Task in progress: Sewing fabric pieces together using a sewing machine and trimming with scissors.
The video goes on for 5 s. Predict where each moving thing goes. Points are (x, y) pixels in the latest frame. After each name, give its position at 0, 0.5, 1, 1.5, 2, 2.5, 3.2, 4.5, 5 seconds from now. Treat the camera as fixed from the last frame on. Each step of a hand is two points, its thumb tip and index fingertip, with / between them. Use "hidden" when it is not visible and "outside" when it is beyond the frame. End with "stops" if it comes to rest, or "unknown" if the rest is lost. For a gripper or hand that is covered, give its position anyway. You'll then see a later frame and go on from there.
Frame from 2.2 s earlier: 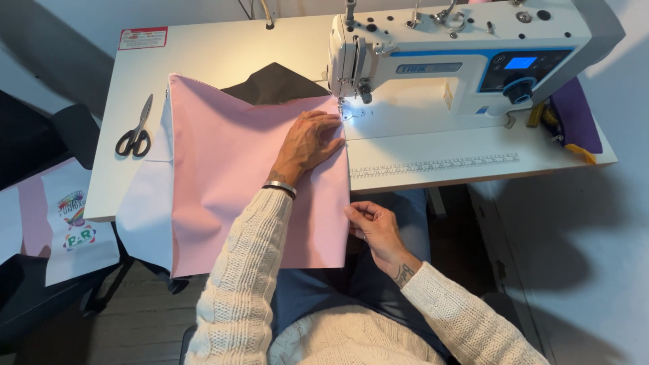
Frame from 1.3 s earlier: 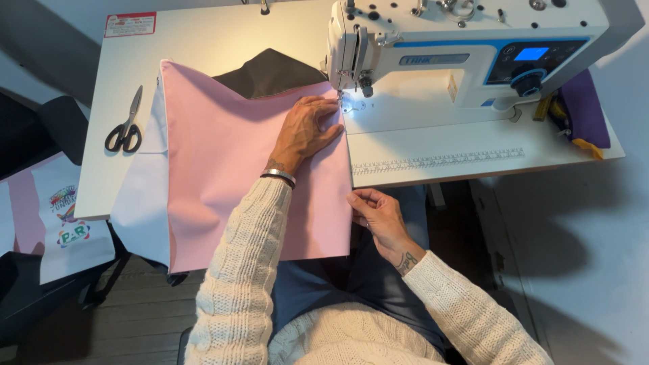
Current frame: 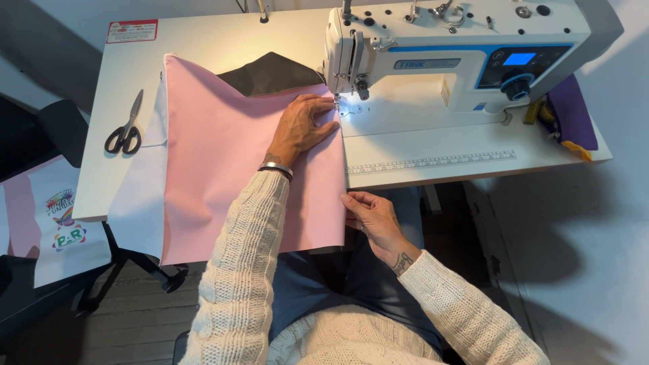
pink, white and black layered fabric: (253, 169) (256, 168) (261, 173) (259, 165) (257, 166) (261, 168) (259, 170) (260, 170) (270, 171)
left hand: (334, 125)/(332, 107) (311, 101)/(322, 91) (328, 96)/(329, 99) (321, 96)/(327, 92) (309, 33)/(311, 40) (325, 108)/(322, 112) (333, 119)/(332, 131) unknown
right hand: (343, 194)/(343, 196) (344, 196)/(344, 195) (352, 200)/(346, 198) (354, 199)/(349, 197) (353, 199)/(348, 197) (354, 201)/(349, 199) (352, 201)/(348, 199) (354, 202)/(349, 199) (358, 199)/(348, 204)

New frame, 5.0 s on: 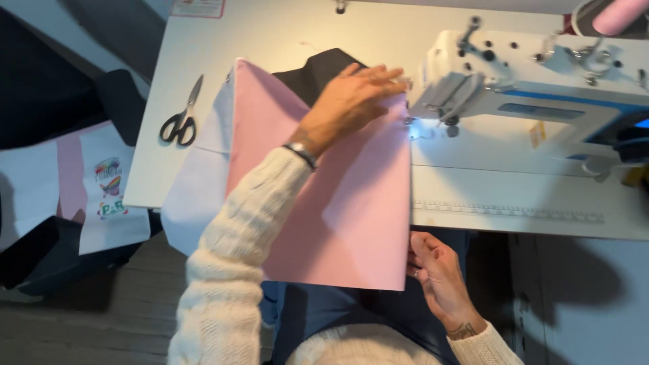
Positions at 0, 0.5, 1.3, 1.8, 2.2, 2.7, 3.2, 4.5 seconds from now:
pink, white and black layered fabric: (319, 189) (326, 176) (300, 179) (310, 180) (310, 171) (310, 170) (307, 174) (309, 160)
left hand: (383, 101)/(402, 84) (385, 91)/(400, 74) (388, 236)/(399, 203) (395, 167)/(412, 144) (396, 161)/(410, 145) (398, 161)/(412, 142) (397, 161)/(403, 137) (391, 143)/(398, 117)
right hand: (413, 238)/(398, 237) (399, 249)/(394, 245) (393, 250)/(388, 246) (412, 212)/(398, 219) (398, 209)/(397, 212) (397, 212)/(400, 211) (399, 214)/(397, 214) (404, 227)/(400, 223)

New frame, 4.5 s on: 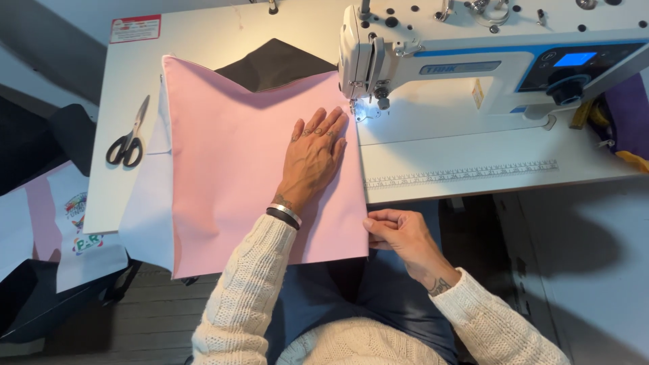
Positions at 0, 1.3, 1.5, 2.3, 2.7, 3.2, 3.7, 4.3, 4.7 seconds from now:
pink, white and black layered fabric: (264, 171) (263, 151) (266, 144) (265, 153) (265, 151) (264, 148) stops
left hand: (344, 142)/(347, 115) (327, 234)/(341, 202) (319, 227)/(332, 199) (331, 232)/(344, 203) (334, 204)/(347, 179) (335, 179)/(353, 160) (334, 181)/(352, 163) (345, 152)/(357, 138) (346, 154)/(357, 144)
right hand: (366, 223)/(365, 219) (368, 207)/(364, 204) (377, 162)/(371, 164) (354, 134)/(360, 138) (356, 137)/(358, 138) (357, 142)/(359, 142) (357, 149)/(359, 146) (356, 152)/(368, 140) (362, 163)/(365, 160)

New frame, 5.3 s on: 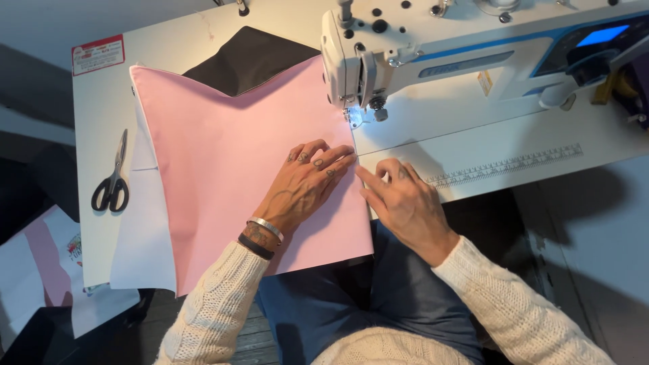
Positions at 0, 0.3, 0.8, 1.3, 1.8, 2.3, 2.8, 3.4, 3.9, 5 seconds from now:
pink, white and black layered fabric: (253, 174) (251, 169) (250, 169) (248, 166) (249, 160) (250, 151) (254, 139) (248, 143) (259, 152) (261, 143)
left hand: (344, 170)/(357, 155) (341, 169)/(353, 157) (338, 166)/(353, 155) (335, 160)/(351, 150) (334, 155)/(348, 147) (334, 148)/(346, 143) (331, 139)/(342, 133) (343, 205)/(345, 188) (346, 203)/(348, 191) (341, 161)/(358, 145)
right hand: (365, 189)/(358, 167) (369, 194)/(357, 172) (367, 196)/(353, 176) (366, 191)/(353, 172) (365, 185)/(352, 167) (365, 179)/(355, 162) (366, 172)/(354, 153) (351, 225)/(361, 183) (349, 190)/(367, 182) (360, 189)/(367, 204)

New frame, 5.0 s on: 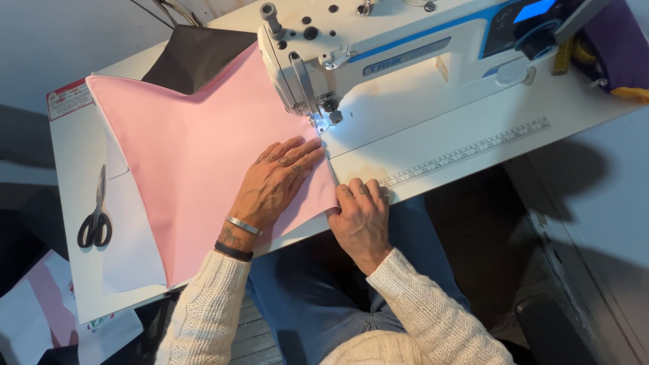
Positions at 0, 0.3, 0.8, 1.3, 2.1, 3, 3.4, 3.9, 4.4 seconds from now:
left hand: (310, 168)/(325, 150) (309, 174)/(325, 156) (309, 173)/(325, 156) (308, 177)/(325, 163) (313, 194)/(332, 179) (318, 197)/(338, 179) (318, 202)/(333, 198) stops
right hand: (334, 193)/(342, 207) (333, 194)/(343, 205) (350, 173)/(339, 167) (347, 185)/(337, 187) (334, 215)/(345, 193) (342, 197)/(344, 198) (346, 201)/(344, 204) (349, 207)/(349, 205) (351, 218)/(342, 200)

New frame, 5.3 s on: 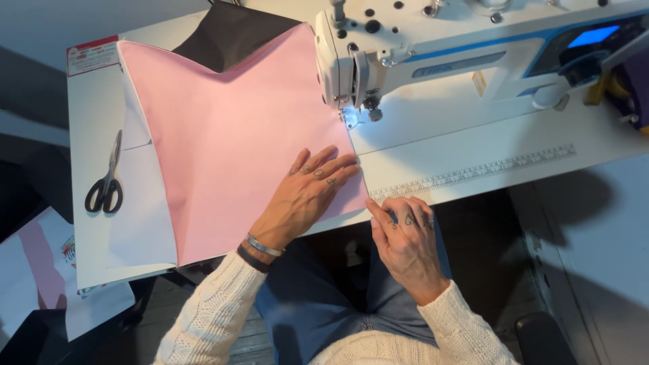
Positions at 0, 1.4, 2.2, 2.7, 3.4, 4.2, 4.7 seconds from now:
pink, white and black layered fabric: (253, 144) (252, 141) (249, 124) (246, 117) (245, 111) (245, 103) (246, 97)
left hand: (342, 183)/(361, 165) (338, 180)/(359, 167) (333, 159)/(353, 148) (331, 151)/(349, 141) (328, 144)/(343, 133) (324, 133)/(340, 120) (324, 125)/(338, 112)
right hand: (372, 217)/(367, 197) (368, 218)/(363, 198) (364, 196)/(359, 177) (361, 188)/(357, 170) (358, 179)/(354, 159) (356, 165)/(353, 148) (356, 157)/(353, 139)

